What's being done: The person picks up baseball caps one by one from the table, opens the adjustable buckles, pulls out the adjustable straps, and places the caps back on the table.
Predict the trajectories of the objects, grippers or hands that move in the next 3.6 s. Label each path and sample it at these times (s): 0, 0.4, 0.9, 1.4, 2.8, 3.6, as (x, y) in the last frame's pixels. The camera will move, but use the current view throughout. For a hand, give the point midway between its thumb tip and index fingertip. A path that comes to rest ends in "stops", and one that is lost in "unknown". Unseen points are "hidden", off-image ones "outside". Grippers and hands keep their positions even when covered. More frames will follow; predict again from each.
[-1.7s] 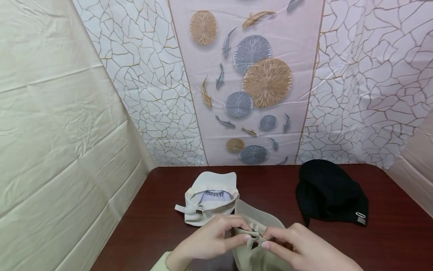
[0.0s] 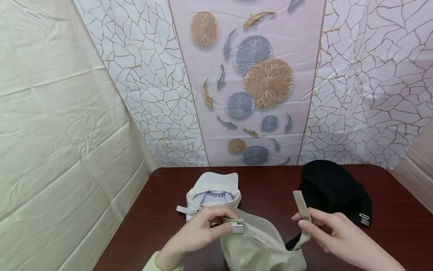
khaki baseball cap: (260, 245) (258, 245) (264, 248) (281, 250) (276, 237) (266, 251)
left hand: (240, 226) (240, 224) (234, 220) (231, 230) (228, 234) (222, 261)
right hand: (301, 223) (303, 253) (311, 251) (327, 234) (293, 208) unknown

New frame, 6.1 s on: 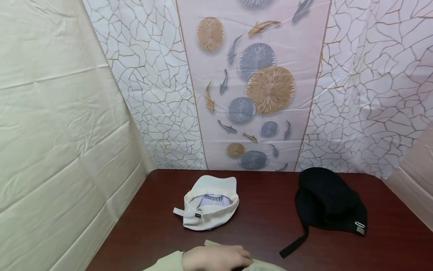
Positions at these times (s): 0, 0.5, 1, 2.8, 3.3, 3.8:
khaki baseball cap: (257, 266) (236, 264) (242, 256) (264, 243) (265, 243) (264, 237)
left hand: (248, 270) (216, 267) (209, 270) (236, 251) (237, 253) (236, 248)

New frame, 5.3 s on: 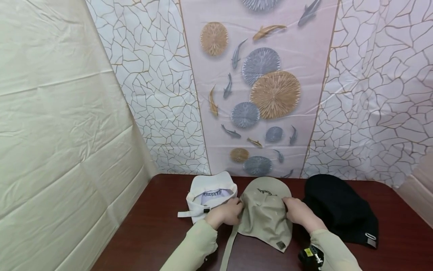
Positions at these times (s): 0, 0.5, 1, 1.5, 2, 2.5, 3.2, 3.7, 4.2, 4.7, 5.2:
left hand: (245, 211) (246, 207) (246, 207) (246, 206) (247, 206) (246, 206) (246, 206) (247, 205) (246, 206) (218, 189) (211, 210)

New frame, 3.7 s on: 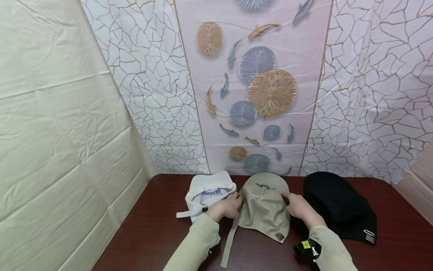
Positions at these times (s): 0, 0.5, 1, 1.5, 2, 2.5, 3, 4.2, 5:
white baseball cap: (209, 193) (209, 193) (209, 193) (212, 197) (209, 218) (226, 244) (234, 247) (244, 249) (243, 254)
left hand: (245, 204) (244, 204) (217, 188) (210, 209) (212, 241) outside outside (253, 254) (250, 256)
right hand: (288, 198) (289, 194) (264, 176) (224, 198) (227, 233) outside outside (256, 247) (257, 248)

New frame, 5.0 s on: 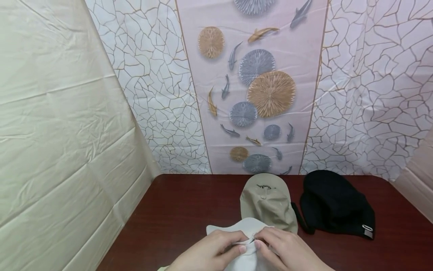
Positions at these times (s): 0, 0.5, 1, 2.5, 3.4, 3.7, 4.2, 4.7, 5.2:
left hand: (252, 249) (251, 248) (249, 245) (248, 266) (250, 262) (252, 266) (248, 262) (250, 261) (245, 263)
right hand: (258, 241) (264, 244) (258, 236) (260, 237) (260, 254) (261, 258) (261, 250) (259, 260) (271, 240)

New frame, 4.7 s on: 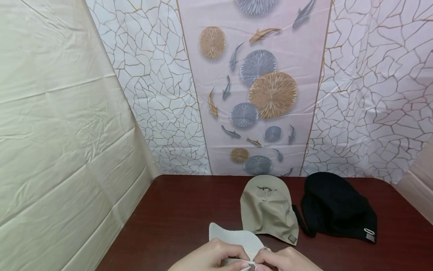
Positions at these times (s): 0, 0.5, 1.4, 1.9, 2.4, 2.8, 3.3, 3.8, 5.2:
white baseball cap: (240, 250) (248, 251) (246, 255) (241, 258) (243, 252) (237, 242) (222, 248) (217, 255) (216, 251)
left hand: (251, 265) (246, 267) outside (225, 236) (213, 229) (208, 209) (201, 220) unknown
right hand: (260, 265) (272, 243) (284, 228) (272, 259) unknown

